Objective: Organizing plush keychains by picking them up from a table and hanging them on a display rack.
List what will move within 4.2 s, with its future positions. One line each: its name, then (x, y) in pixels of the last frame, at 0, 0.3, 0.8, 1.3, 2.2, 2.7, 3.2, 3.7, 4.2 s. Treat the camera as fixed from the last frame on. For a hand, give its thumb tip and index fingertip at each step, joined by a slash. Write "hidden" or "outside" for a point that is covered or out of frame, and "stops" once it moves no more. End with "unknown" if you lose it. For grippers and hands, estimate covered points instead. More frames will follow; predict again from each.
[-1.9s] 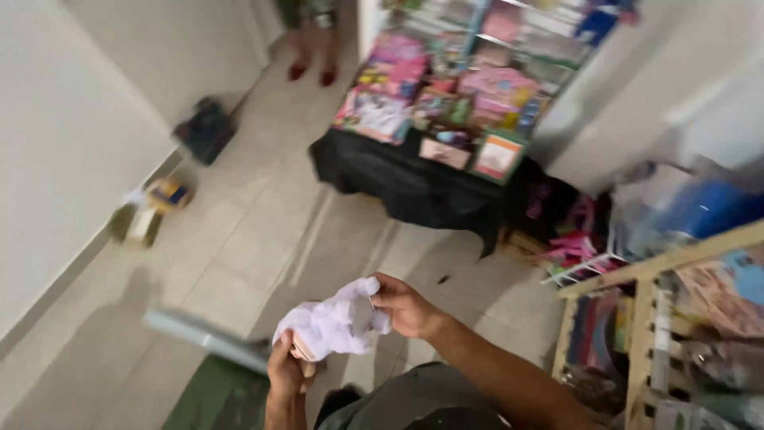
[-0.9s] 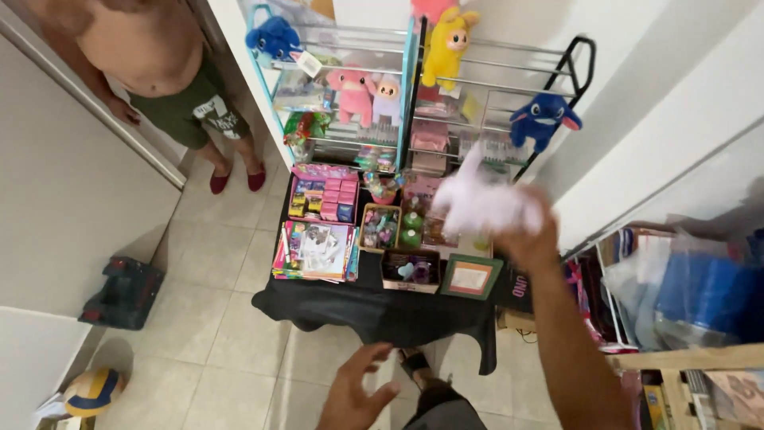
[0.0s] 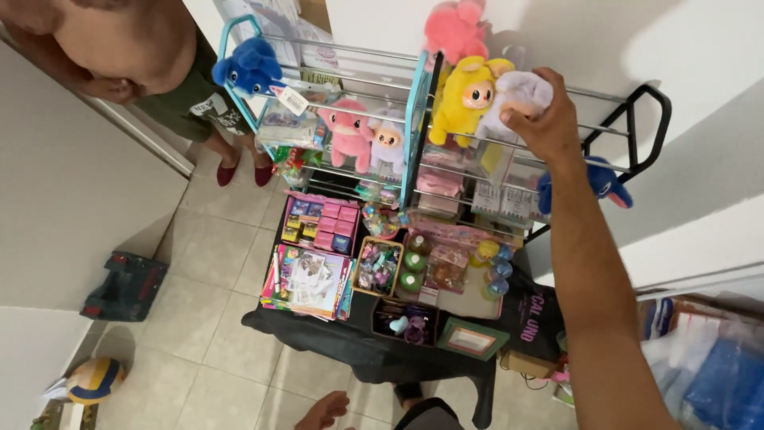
lavender plush bunny: (513, 103) (513, 100) (521, 112) (514, 98) (512, 120) (512, 120) hidden hidden hidden
left hand: (350, 417)/(343, 390) (344, 415)/(344, 394) (353, 426)/(348, 405) (343, 420)/(350, 404) unknown
right hand: (501, 114)/(532, 74) (512, 110)/(537, 70) (504, 139)/(553, 72) (511, 112)/(533, 66) (501, 209)/(514, 197) outside unknown

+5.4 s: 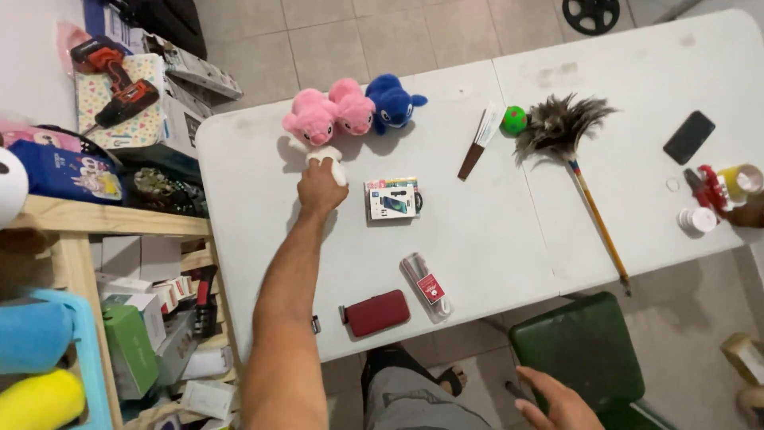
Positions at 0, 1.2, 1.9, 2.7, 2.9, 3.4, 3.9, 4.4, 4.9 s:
white light-up plush bunny: (325, 162) outside outside (642, 243) (638, 242) (611, 272) stops
packaged cable with red label: (427, 287) (427, 287) (427, 287) (427, 287) (427, 287) (427, 287) (427, 287) (427, 287) (404, 267)
dark red wallet: (376, 313) (376, 313) (376, 313) (376, 313) (376, 313) (376, 313) (376, 313) (376, 313) (361, 299)
left hand: (343, 189)/(333, 165) (566, 379)/(567, 378) outside (600, 247)/(586, 222) (596, 222)/(573, 201) (484, 360)/(476, 357) (427, 398)/(415, 389) (428, 343)/(435, 333) (403, 300)/(421, 291)
right hand: (516, 397)/(515, 368) outside outside outside outside outside outside outside outside

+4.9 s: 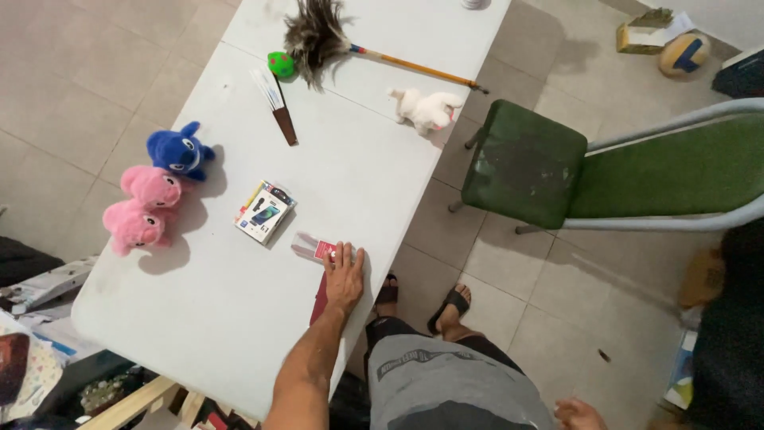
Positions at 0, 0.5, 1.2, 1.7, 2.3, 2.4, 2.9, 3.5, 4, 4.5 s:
white light-up plush bunny: (427, 110) (427, 110) (405, 84) (392, 100) stops
blue Stitch plush: (178, 150) (178, 150) (178, 150) (178, 150) (178, 150) (178, 150) (185, 147) (271, 150) (290, 150) (298, 150)
feather duster: (356, 49) (356, 49) (356, 49) (360, 60) outside stops
packaged cable with red label: (322, 250) (283, 254) (296, 250) stops
dark red wallet: (320, 303) (299, 313) (313, 305) stops
left hand: (355, 269)/(360, 249) (320, 271)/(325, 252) (378, 280)/(363, 275) (403, 295)/(387, 300) (398, 265)/(387, 271) (380, 249)/(367, 250) (215, 167)/(176, 145) (249, 179)/(239, 155) (268, 172)/(258, 150) (273, 165)/(255, 150)
right hand: (556, 402)/(557, 404) (509, 290)/(514, 279) (418, 114)/(413, 86) (431, 74)/(436, 64) (436, 29)/(434, 18) (431, 49)/(429, 43) (489, 167)/(487, 163) (305, 98)/(293, 92) (295, 103)/(306, 108) (321, 110)/(315, 117)

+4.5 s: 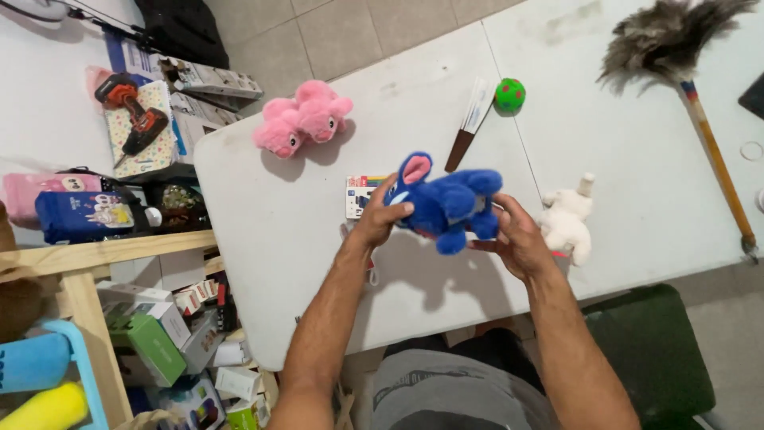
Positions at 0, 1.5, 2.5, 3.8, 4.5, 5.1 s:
white light-up plush bunny: (567, 222) (567, 222) (521, 241) (509, 252) (509, 252) (523, 251)
blue Stitch plush: (444, 203) (401, 116) stops
pink Angel plush: (321, 110) (410, 243) (351, 122) stops
pink Angel plush: (281, 128) (281, 128) (281, 128) (400, 271) (295, 153) (287, 149)
left hand: (412, 204)/(411, 171) (384, 256)/(397, 223) (352, 126)/(331, 101) (372, 286)/(384, 255) (302, 177)/(284, 156) (417, 248)/(414, 219)
right hand: (496, 213)/(486, 195) (453, 232)/(438, 203) (513, 249)/(554, 240) (428, 244)/(419, 233) (461, 324)/(459, 315) (502, 276)/(522, 244)

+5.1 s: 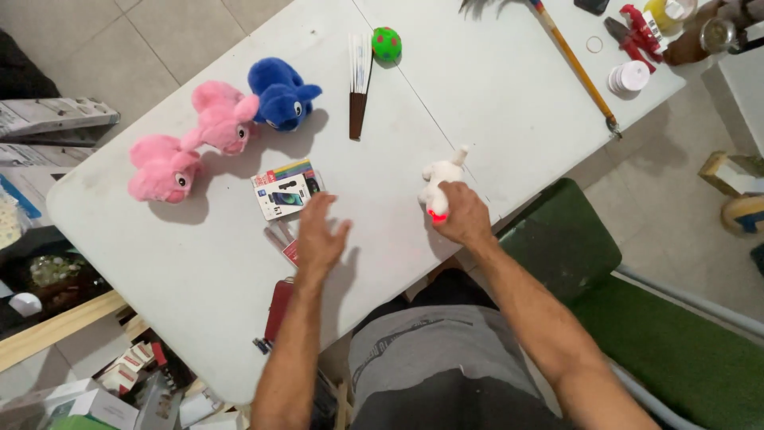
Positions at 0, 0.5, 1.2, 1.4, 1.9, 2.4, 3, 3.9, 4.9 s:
white light-up plush bunny: (442, 189) (431, 191) (470, 144) (469, 156) (471, 159) (486, 115) stops
blue Stitch plush: (282, 94) (282, 94) (282, 94) (282, 94) (282, 94) (274, 78) (430, 210) (465, 369) (442, 371)
left hand: (345, 223)/(331, 195) (426, 208)/(416, 173) (457, 148)/(419, 144) (463, 161)/(416, 153) (474, 206)/(442, 186) (306, 122)/(276, 80) (394, 261)/(382, 210) (465, 427)/(449, 329) (444, 370)/(431, 318)
right hand: (432, 220)/(440, 184) (468, 185)/(456, 165) (488, 168)/(474, 133) (494, 184)/(470, 144) (475, 189)/(457, 169) (506, 138)/(510, 95) (502, 197)/(444, 136) (497, 364)/(471, 302) (476, 402)/(408, 374)

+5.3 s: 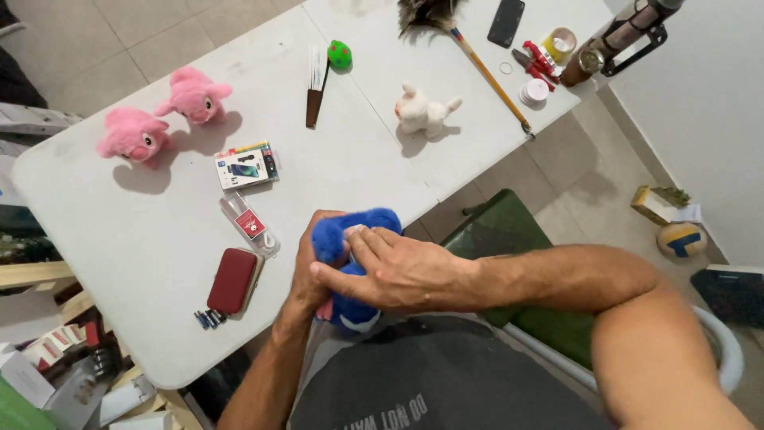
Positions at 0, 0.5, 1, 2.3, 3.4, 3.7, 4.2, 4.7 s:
blue Stitch plush: (355, 265) (352, 274) (341, 271) (342, 236) (265, 354) outside outside outside
small battery: hidden hidden hidden hidden (183, 335) (175, 330) (162, 324) outside
left hand: (405, 232)/(405, 194) (349, 267)/(355, 208) (338, 272)/(356, 216) (339, 228)/(342, 188) (259, 337)/(261, 340) (211, 408)/(211, 402) outside/(161, 429) (149, 428)/(160, 410)
right hand: (355, 287)/(310, 264) (366, 234)/(348, 238) (359, 220)/(340, 196) (403, 245)/(376, 204) (267, 288)/(250, 280) (222, 330)/(207, 314) (207, 309)/(194, 306) outside/(156, 426)

